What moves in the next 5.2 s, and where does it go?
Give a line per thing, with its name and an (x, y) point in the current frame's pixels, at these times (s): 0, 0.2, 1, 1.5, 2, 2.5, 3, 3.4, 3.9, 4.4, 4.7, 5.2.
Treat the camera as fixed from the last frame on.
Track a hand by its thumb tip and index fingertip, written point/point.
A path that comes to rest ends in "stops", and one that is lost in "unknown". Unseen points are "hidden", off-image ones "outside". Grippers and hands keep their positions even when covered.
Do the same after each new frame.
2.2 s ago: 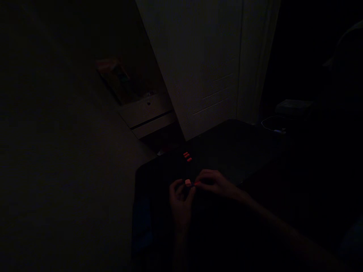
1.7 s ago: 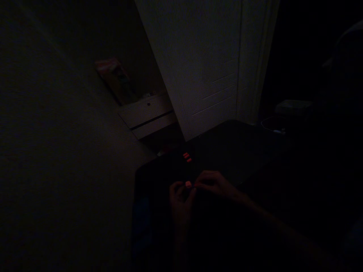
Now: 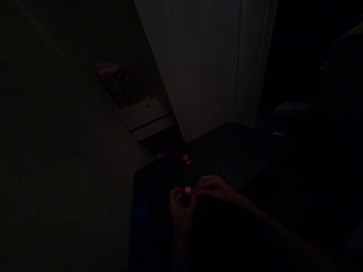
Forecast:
small orange cube-shaped piece: (188, 190) (189, 188) (190, 190) (191, 189) (188, 188) (187, 187) (148, 190) stops
left hand: (196, 193)/(183, 191) (196, 193)/(182, 189) (197, 194)/(184, 189) (198, 193)/(185, 189) (196, 192)/(181, 184) (196, 192)/(182, 186) (197, 192)/(184, 186) (197, 193)/(186, 187) (195, 192)/(185, 183) (198, 193)/(195, 190) stops

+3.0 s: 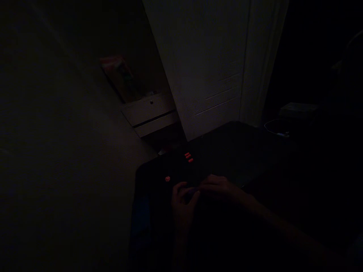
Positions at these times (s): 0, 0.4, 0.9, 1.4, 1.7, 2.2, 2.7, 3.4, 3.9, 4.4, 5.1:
left hand: (198, 192)/(186, 185) (199, 192)/(188, 186) (197, 191)/(187, 182) (200, 193)/(197, 189) (200, 193)/(197, 189) (201, 193)/(198, 188) (200, 193)/(197, 188) (197, 192)/(196, 191) (198, 192)/(197, 188) stops
right hand: (204, 194)/(197, 191) (204, 194)/(197, 191) (201, 189)/(198, 186) (201, 191)/(200, 189) (202, 191)/(200, 190) (203, 192)/(198, 190) (202, 189)/(198, 180) (202, 193)/(197, 186) (201, 191)/(199, 188) (200, 190)/(199, 190) (204, 189)/(204, 191)

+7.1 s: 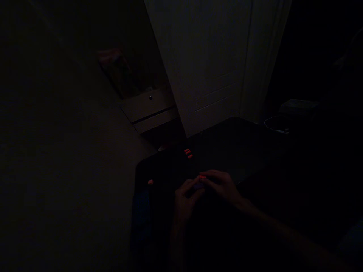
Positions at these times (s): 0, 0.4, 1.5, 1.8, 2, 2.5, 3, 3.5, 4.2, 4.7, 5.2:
left hand: (204, 190)/(202, 178) (204, 189)/(203, 179) (196, 181)/(197, 182) (198, 182)/(198, 184) (198, 183)/(197, 186) (196, 184)/(196, 186) (198, 183)/(198, 185) (198, 183)/(199, 186) (198, 183)/(197, 182) stops
right hand: (201, 179)/(199, 176) (202, 179)/(200, 176) (200, 180)/(197, 178) (202, 181)/(196, 180) (202, 184)/(195, 183) (201, 184)/(194, 183) (201, 183)/(197, 182) (201, 183)/(198, 181) (200, 181)/(197, 176) (201, 182)/(197, 179) (201, 184)/(196, 179)

